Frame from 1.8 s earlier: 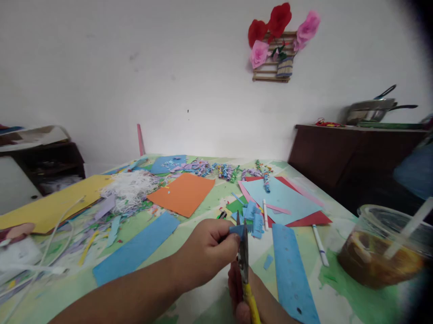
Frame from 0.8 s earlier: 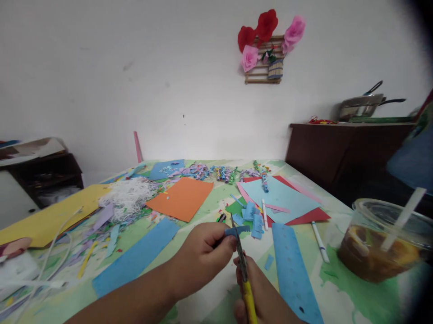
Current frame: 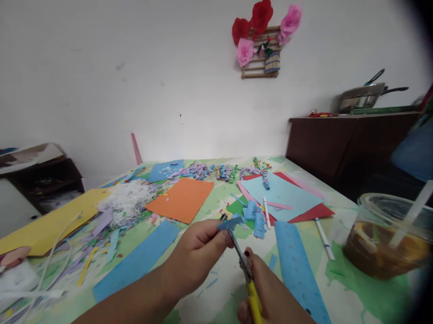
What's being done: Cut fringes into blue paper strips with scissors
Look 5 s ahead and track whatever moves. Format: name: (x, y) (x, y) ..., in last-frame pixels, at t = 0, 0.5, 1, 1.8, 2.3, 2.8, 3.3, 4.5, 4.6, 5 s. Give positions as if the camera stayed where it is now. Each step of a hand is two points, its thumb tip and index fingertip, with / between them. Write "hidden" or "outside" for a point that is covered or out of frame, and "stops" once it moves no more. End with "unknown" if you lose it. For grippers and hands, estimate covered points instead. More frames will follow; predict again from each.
small fringed blue paper strip: (231, 223) (235, 234) (233, 234) (234, 234) (234, 236) (231, 234) (234, 234) (225, 235) (223, 232) (229, 236)
left hand: (233, 231)/(229, 252) (237, 241)/(239, 266) (232, 237)/(233, 258) (238, 243)/(234, 262) (233, 246)/(231, 270) (237, 241)/(233, 263) (236, 243)/(231, 260) (218, 243)/(217, 262) (217, 240)/(217, 259) (224, 241)/(226, 267)
right hand: (235, 303)/(236, 252) (238, 305)/(237, 250) (240, 294)/(241, 255) (241, 297)/(239, 255) (238, 310)/(239, 255) (241, 299)/(240, 253) (240, 297)/(235, 263) (244, 309)/(237, 282) (245, 310)/(238, 266) (244, 302)/(240, 255)

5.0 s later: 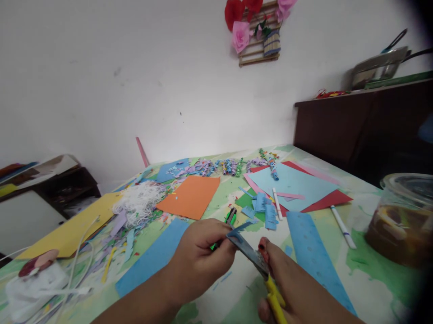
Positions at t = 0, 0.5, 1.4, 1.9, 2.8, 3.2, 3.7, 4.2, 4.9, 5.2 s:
scissors with yellow and red handles: (265, 273) (267, 283) (265, 270) (265, 268) (264, 276) (264, 276) (263, 276) (266, 275) stops
small fringed blue paper strip: (238, 230) (242, 239) (244, 231) (233, 220) (242, 236) (236, 226) (242, 233) (245, 241) (239, 237) (239, 235)
left hand: (233, 237)/(238, 263) (231, 245)/(233, 269) (234, 244)/(235, 258) (231, 229)/(226, 250) (239, 245)/(236, 262) (234, 234)/(228, 258) (240, 241)/(236, 267) (241, 249)/(238, 267) (249, 242)/(244, 267) (241, 246)/(242, 269)
right hand: (259, 296)/(251, 249) (262, 312)/(250, 260) (261, 297)/(252, 246) (258, 301)/(257, 241) (259, 304)/(245, 255) (259, 304)/(250, 252) (262, 307)/(252, 252) (259, 300)/(248, 252) (263, 304)/(257, 245) (265, 309)/(252, 249)

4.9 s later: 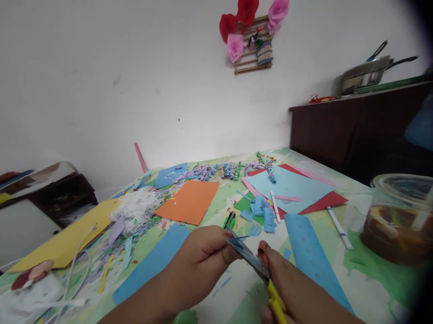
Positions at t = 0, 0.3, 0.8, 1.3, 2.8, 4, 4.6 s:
scissors with yellow and red handles: (266, 277) (266, 280) (263, 256) (294, 233) (290, 235) (287, 235) (303, 234)
small fringed blue paper strip: (237, 239) (237, 238) (205, 200) (256, 250) (252, 241) (264, 265) (266, 249)
left hand: (246, 244)/(242, 270) (239, 249)/(241, 272) (206, 213)/(198, 223) (246, 261)/(248, 271) (254, 245)/(250, 250) (260, 262)/(257, 267) (265, 250)/(264, 253)
right hand: (263, 308)/(256, 249) (265, 313)/(251, 253) (258, 282)/(253, 273) (266, 247)/(269, 240) (260, 250)/(267, 243) (257, 239)/(255, 238) (263, 237)/(259, 226)

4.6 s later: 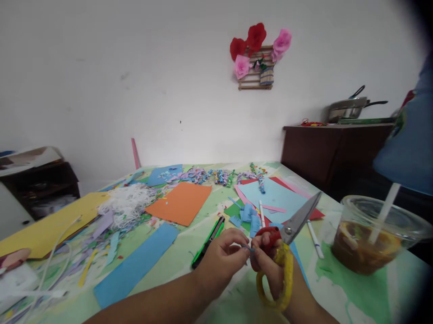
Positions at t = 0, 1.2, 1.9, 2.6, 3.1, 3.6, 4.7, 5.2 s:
scissors with yellow and red handles: (283, 239) (251, 253) (253, 251) (252, 251) (251, 254) stops
small fringed blue paper strip: (250, 250) (218, 233) (217, 229) (222, 233) (220, 237) (218, 235) (221, 234) (218, 241)
left hand: (249, 250)/(248, 252) (224, 236)/(224, 242) (223, 237)/(227, 240) (222, 231)/(224, 238) (223, 239)/(225, 245) (223, 239)/(224, 245) (219, 234)/(223, 239) (218, 242)/(225, 247)
right hand: (248, 240)/(246, 230) (247, 272)/(249, 243) (250, 268)/(253, 251) (248, 269)/(249, 242) (250, 276)/(248, 245) (249, 276)/(248, 249) (252, 276)/(250, 245) (250, 280)/(250, 248)

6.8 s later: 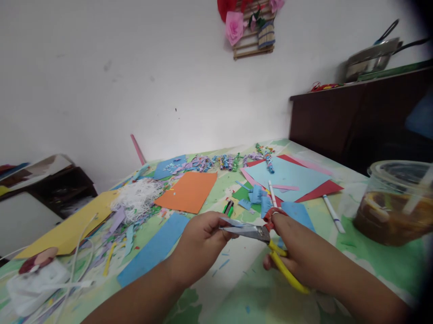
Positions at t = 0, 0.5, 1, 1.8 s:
scissors with yellow and red handles: (267, 238) (268, 229) (306, 202) (310, 200)
small fringed blue paper strip: (231, 226) (221, 205) (225, 204) (261, 194)
left hand: (231, 229)/(236, 233) (221, 203)/(222, 212) (226, 200)/(228, 204) (259, 200)/(260, 206)
right hand: (266, 259)/(266, 232) (265, 250)/(264, 223) (283, 202)/(274, 200) (288, 193)/(276, 189)

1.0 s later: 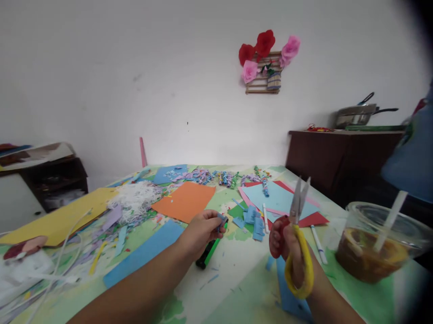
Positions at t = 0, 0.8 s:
small fringed blue paper strip: (223, 219) (256, 214)
left hand: (224, 215)/(226, 219) (253, 219)/(254, 225)
right hand: (274, 224)/(266, 222) (279, 217)/(269, 212)

